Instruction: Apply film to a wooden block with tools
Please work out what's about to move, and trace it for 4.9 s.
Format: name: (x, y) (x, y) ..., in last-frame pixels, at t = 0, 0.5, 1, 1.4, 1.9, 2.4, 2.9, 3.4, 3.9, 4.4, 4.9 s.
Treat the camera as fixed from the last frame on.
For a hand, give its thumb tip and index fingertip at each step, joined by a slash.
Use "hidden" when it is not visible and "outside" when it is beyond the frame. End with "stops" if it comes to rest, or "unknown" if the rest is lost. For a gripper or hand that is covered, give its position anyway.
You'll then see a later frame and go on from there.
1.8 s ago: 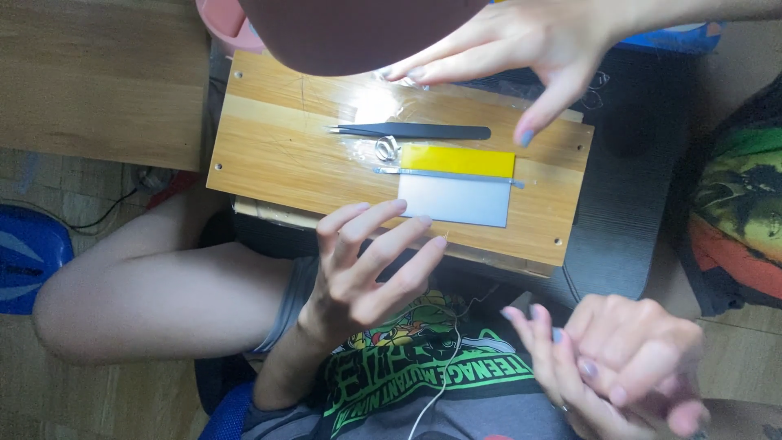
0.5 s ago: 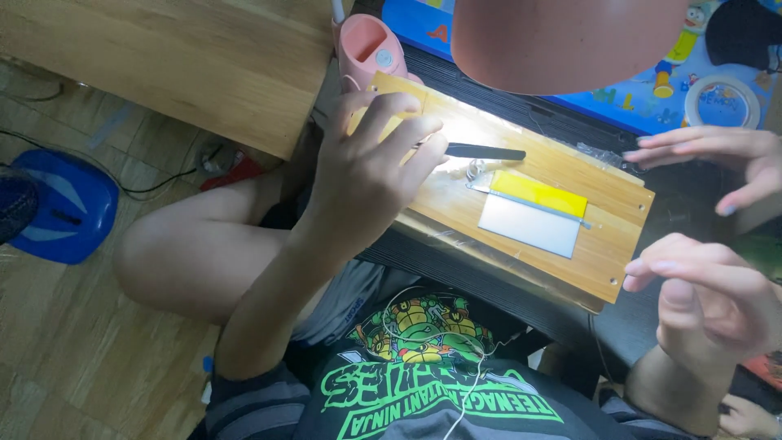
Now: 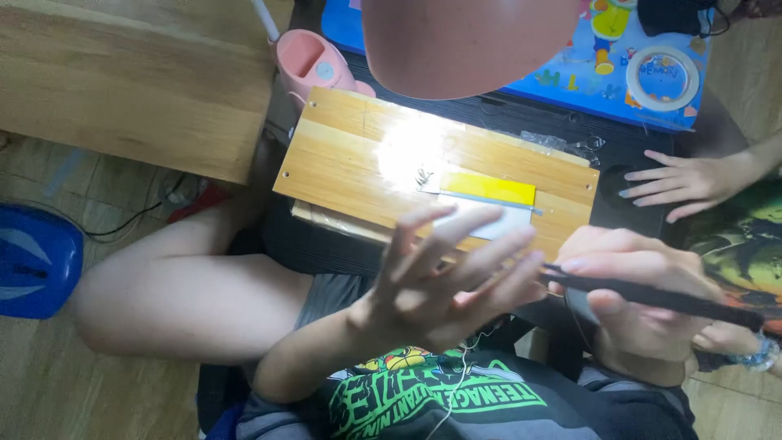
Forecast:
black tweezers: (654, 297) (637, 190) (458, 179) (444, 179) (463, 175) (482, 212) (506, 226) (517, 225) (547, 256) (535, 258) (563, 275)
left hand: (533, 273)/(524, 253) (304, 192)/(289, 144) (289, 211)/(271, 169) (282, 215)/(275, 177) (290, 214)/(286, 182) (360, 208)/(328, 190) (349, 206)/(349, 217) (353, 217)/(350, 229) (350, 239)/(361, 246) (374, 251)/(378, 259) (388, 259)/(385, 253)
right hand: (607, 302)/(590, 263) (601, 186)/(604, 169) (405, 192)/(405, 181) (391, 186)/(393, 184) (402, 186)/(409, 192) (407, 219)/(409, 208) (439, 236)/(441, 214) (452, 236)/(451, 212) (493, 266)/(482, 241) (486, 268)/(474, 249) (527, 294)/(518, 262)

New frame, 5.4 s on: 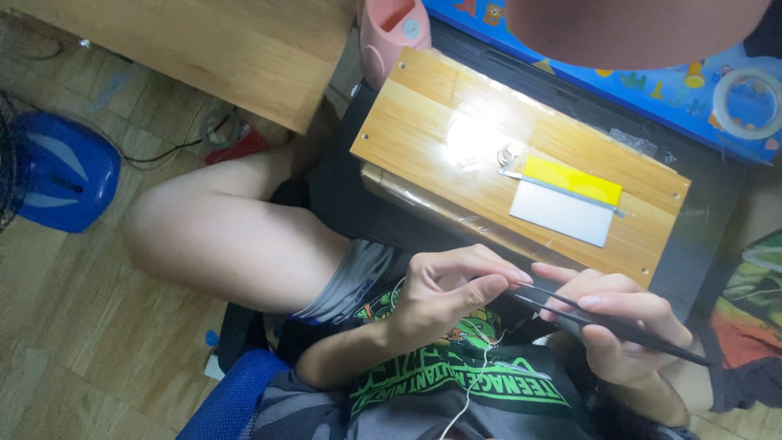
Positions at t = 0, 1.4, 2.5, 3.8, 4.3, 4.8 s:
black tweezers: (615, 326) (654, 343) (629, 338) (626, 334) (626, 334) (641, 337)
left hand: (501, 286)/(519, 278) (515, 287)/(521, 292) (513, 288)/(518, 295) (513, 287)/(520, 295) (513, 289)/(519, 297) (533, 297)/(537, 301)
right hand: (590, 331)/(588, 305) (629, 350)/(614, 326) (599, 341)/(594, 320) (598, 338)/(591, 317) (597, 339)/(590, 316) (617, 339)/(603, 317)

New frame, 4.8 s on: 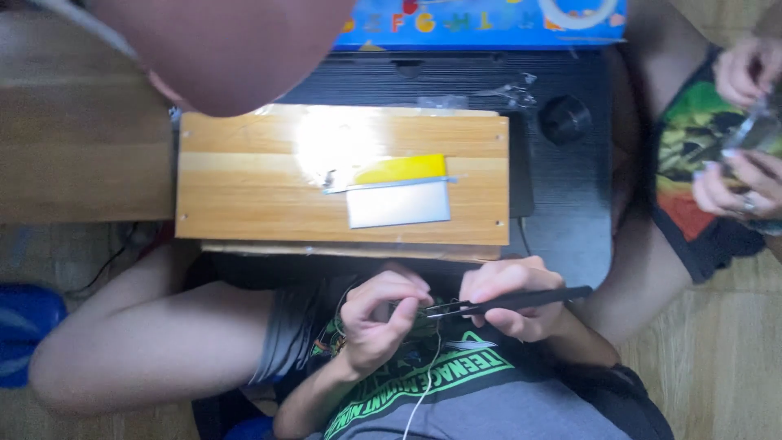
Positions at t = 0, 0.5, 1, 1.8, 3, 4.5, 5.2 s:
black tweezers: (511, 302) (505, 300) (504, 298) (503, 297) (502, 297) (495, 306) (495, 318)
right hand: (490, 313)/(473, 296) (487, 311)/(472, 295) (488, 312)/(475, 295) (489, 310)/(477, 292) (484, 310)/(474, 291) (468, 308)/(462, 295) (466, 316)/(464, 312)

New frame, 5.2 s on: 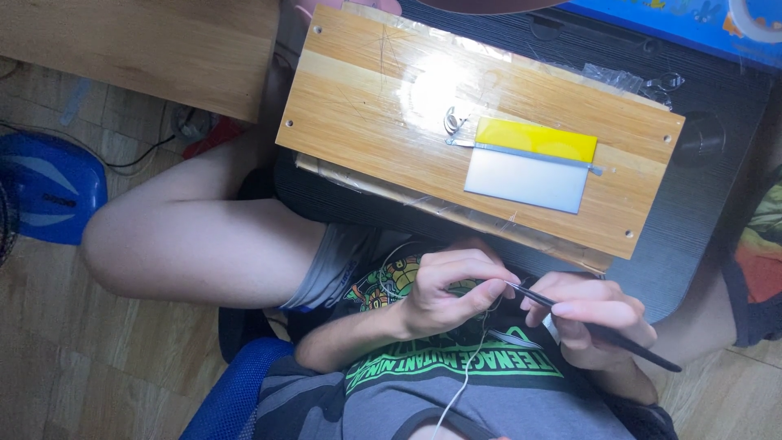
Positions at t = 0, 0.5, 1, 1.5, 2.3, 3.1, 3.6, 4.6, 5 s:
black tweezers: (595, 329) (576, 341) (543, 323) (550, 327) (544, 250) (544, 246) (547, 291) (521, 293) (490, 298)
left hand: (505, 287)/(517, 281) (500, 272)/(511, 269) (496, 299)/(513, 299) (504, 389)/(535, 374) (528, 434)/(548, 379) (503, 395)/(533, 359) (545, 406)/(539, 355) (373, 272)/(410, 268) (389, 317)/(419, 314)
right hand: (559, 316)/(558, 311) (550, 328)/(552, 322) (528, 335)/(542, 335) (508, 308)/(534, 333) (540, 216)/(554, 224) (551, 205)/(563, 208) (512, 291)/(523, 307) (484, 274)/(446, 306) (458, 282)/(422, 305)

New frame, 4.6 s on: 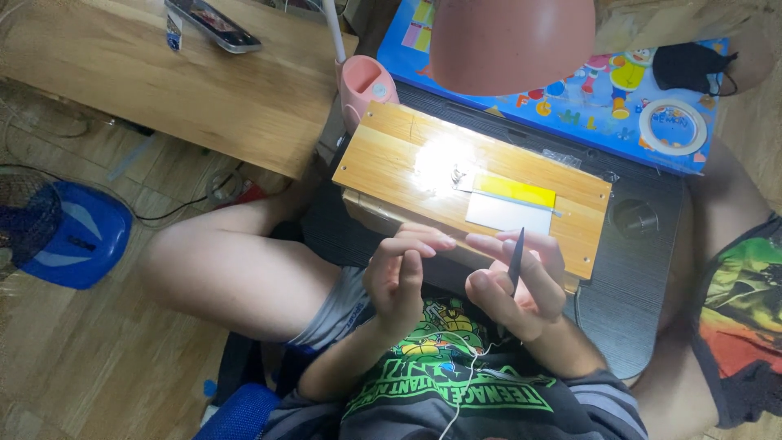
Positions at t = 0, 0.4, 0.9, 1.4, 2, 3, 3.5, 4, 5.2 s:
black tweezers: (513, 271) (492, 281) (483, 288) (479, 289) (475, 280) (478, 277) (480, 275) (476, 284) (492, 289)
left hand: (411, 256)/(434, 261) (423, 283)/(442, 289) (411, 294)/(430, 306) (411, 292)/(432, 294) (414, 292)/(438, 291) (422, 292)/(439, 301) (422, 293)/(437, 301) (417, 297)/(437, 307) (440, 289)/(438, 285)
right hand: (487, 264)/(462, 280) (468, 275)/(443, 288) (462, 273)/(437, 296) (454, 278)/(434, 298) (440, 276)/(432, 288) (434, 280)/(436, 288) (429, 279)/(433, 288) (437, 271)/(433, 283) (475, 290)/(465, 290)

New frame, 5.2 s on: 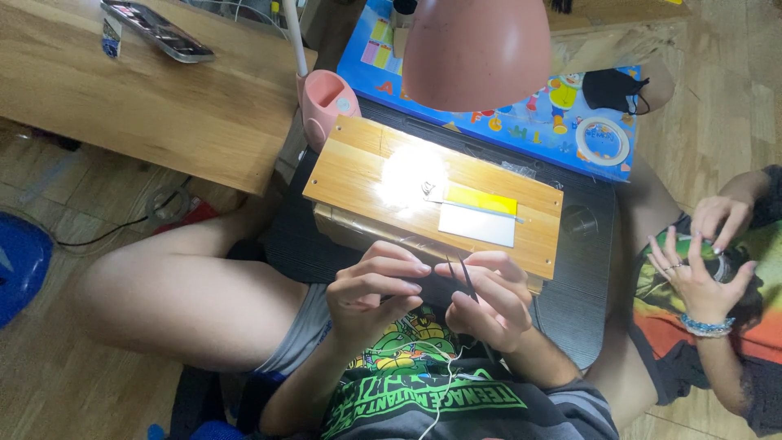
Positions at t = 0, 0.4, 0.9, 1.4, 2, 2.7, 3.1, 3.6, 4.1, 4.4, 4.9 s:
black tweezers: (472, 297) (476, 305) (495, 272) (503, 263) (504, 257) (510, 245) (511, 246) (493, 250) (483, 259) stops
left hand: (422, 300)/(420, 297) (419, 295)/(417, 293) (406, 278)/(417, 271) (420, 282)/(416, 277) (410, 275)/(410, 270) (412, 278)/(411, 271) (413, 275)/(412, 269) (412, 268)/(413, 259) stops
right hand: (454, 298)/(447, 299) (450, 295)/(470, 287) (467, 261)/(485, 239) (481, 262)/(479, 232) (479, 262)/(481, 236) (496, 254)/(482, 233) (495, 255)/(480, 233) (477, 258)/(462, 243) (458, 266)/(450, 251) (457, 267)/(449, 255) (452, 265)/(444, 255)

